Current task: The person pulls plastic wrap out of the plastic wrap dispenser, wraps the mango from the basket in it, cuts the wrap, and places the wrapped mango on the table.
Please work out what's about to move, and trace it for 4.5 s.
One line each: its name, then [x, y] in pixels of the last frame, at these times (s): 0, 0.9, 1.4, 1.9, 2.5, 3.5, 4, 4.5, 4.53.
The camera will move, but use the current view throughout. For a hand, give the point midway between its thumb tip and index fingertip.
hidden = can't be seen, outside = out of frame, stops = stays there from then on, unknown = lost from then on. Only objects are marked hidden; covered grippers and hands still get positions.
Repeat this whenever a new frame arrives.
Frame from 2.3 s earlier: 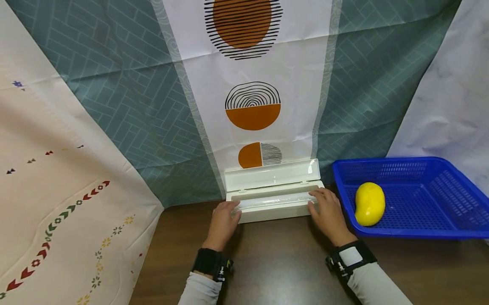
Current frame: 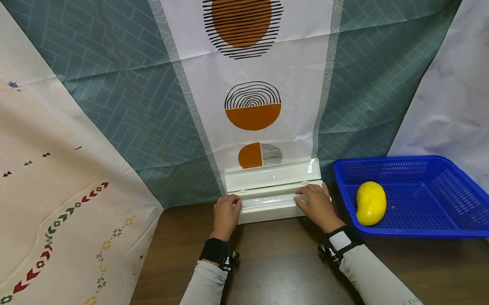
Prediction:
right hand: [292, 196] [271, 199] [282, 196] [294, 193] [306, 193] [312, 192] stops

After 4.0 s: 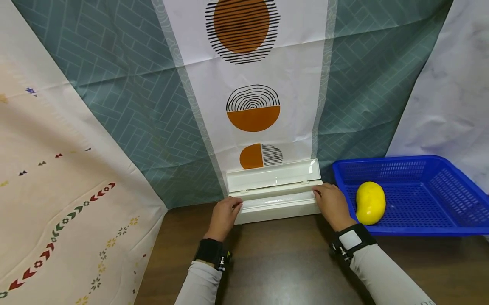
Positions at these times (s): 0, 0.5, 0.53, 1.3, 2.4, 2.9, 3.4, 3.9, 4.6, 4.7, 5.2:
left hand: [240, 204] [239, 206] [239, 206] [235, 201] [232, 198] [231, 198] [229, 198] [228, 197] stops
right hand: [312, 190] [314, 190] [314, 190] [315, 188] [318, 187] [320, 187] [320, 186] [322, 185] [325, 186] [325, 186] [329, 190]

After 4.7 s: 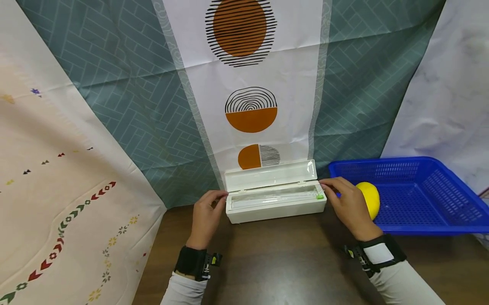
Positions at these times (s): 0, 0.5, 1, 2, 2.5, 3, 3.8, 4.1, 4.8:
clear plastic wrap sheet: [274, 194] [275, 195] [275, 200] [278, 213] [281, 224] [282, 232] stops
left hand: [224, 196] [223, 198] [223, 206] [226, 229] [230, 244] [233, 256] [238, 261] [241, 261] [242, 261]
right hand: [320, 185] [324, 189] [327, 195] [332, 218] [334, 233] [333, 245] [328, 250] stops

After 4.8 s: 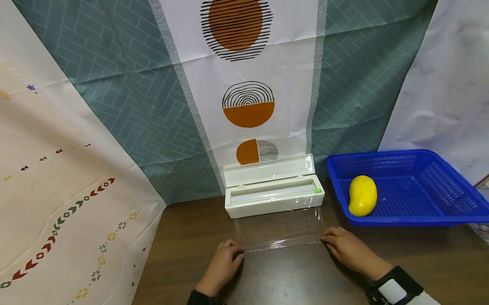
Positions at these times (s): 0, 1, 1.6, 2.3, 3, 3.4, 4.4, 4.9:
left hand: [241, 255] [239, 256] [234, 260] [234, 252] [240, 244] [245, 240] [250, 237] [252, 238]
right hand: [322, 242] [328, 246] [330, 250] [329, 247] [341, 219] [352, 204] [358, 190] [359, 192]

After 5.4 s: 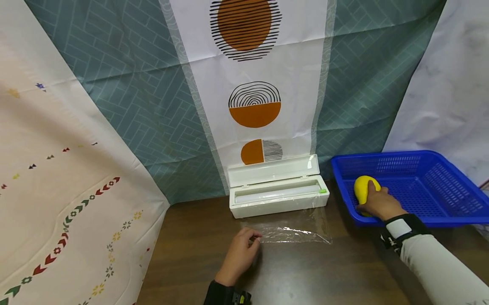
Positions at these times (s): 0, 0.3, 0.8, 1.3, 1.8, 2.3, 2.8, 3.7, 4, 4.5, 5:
yellow mango: [367, 192] [366, 191] [365, 191] [364, 188] [365, 187] [365, 186] [362, 183] [349, 181] [342, 182] [327, 190] [311, 201]
right hand: [364, 197] [364, 195] [366, 195] [368, 191] [366, 188] [365, 185] [363, 182] [353, 181] [346, 183] [332, 191] [316, 202]

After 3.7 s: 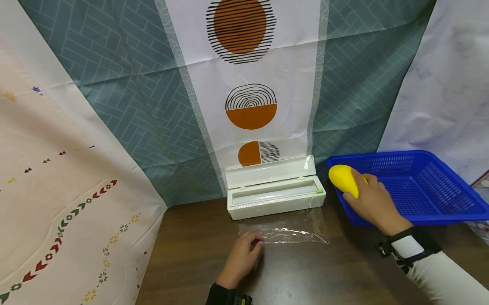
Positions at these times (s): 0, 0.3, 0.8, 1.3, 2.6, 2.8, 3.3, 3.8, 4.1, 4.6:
yellow mango: [345, 180] [338, 182] [323, 190] [308, 200] [282, 226] [281, 228] [279, 225] [280, 220] stops
left hand: [261, 242] [261, 242] [261, 242] [260, 242] [261, 222] [263, 224] [260, 225] stops
right hand: [348, 181] [342, 182] [328, 191] [313, 202] [285, 228] [283, 231] [287, 225] [293, 220] stops

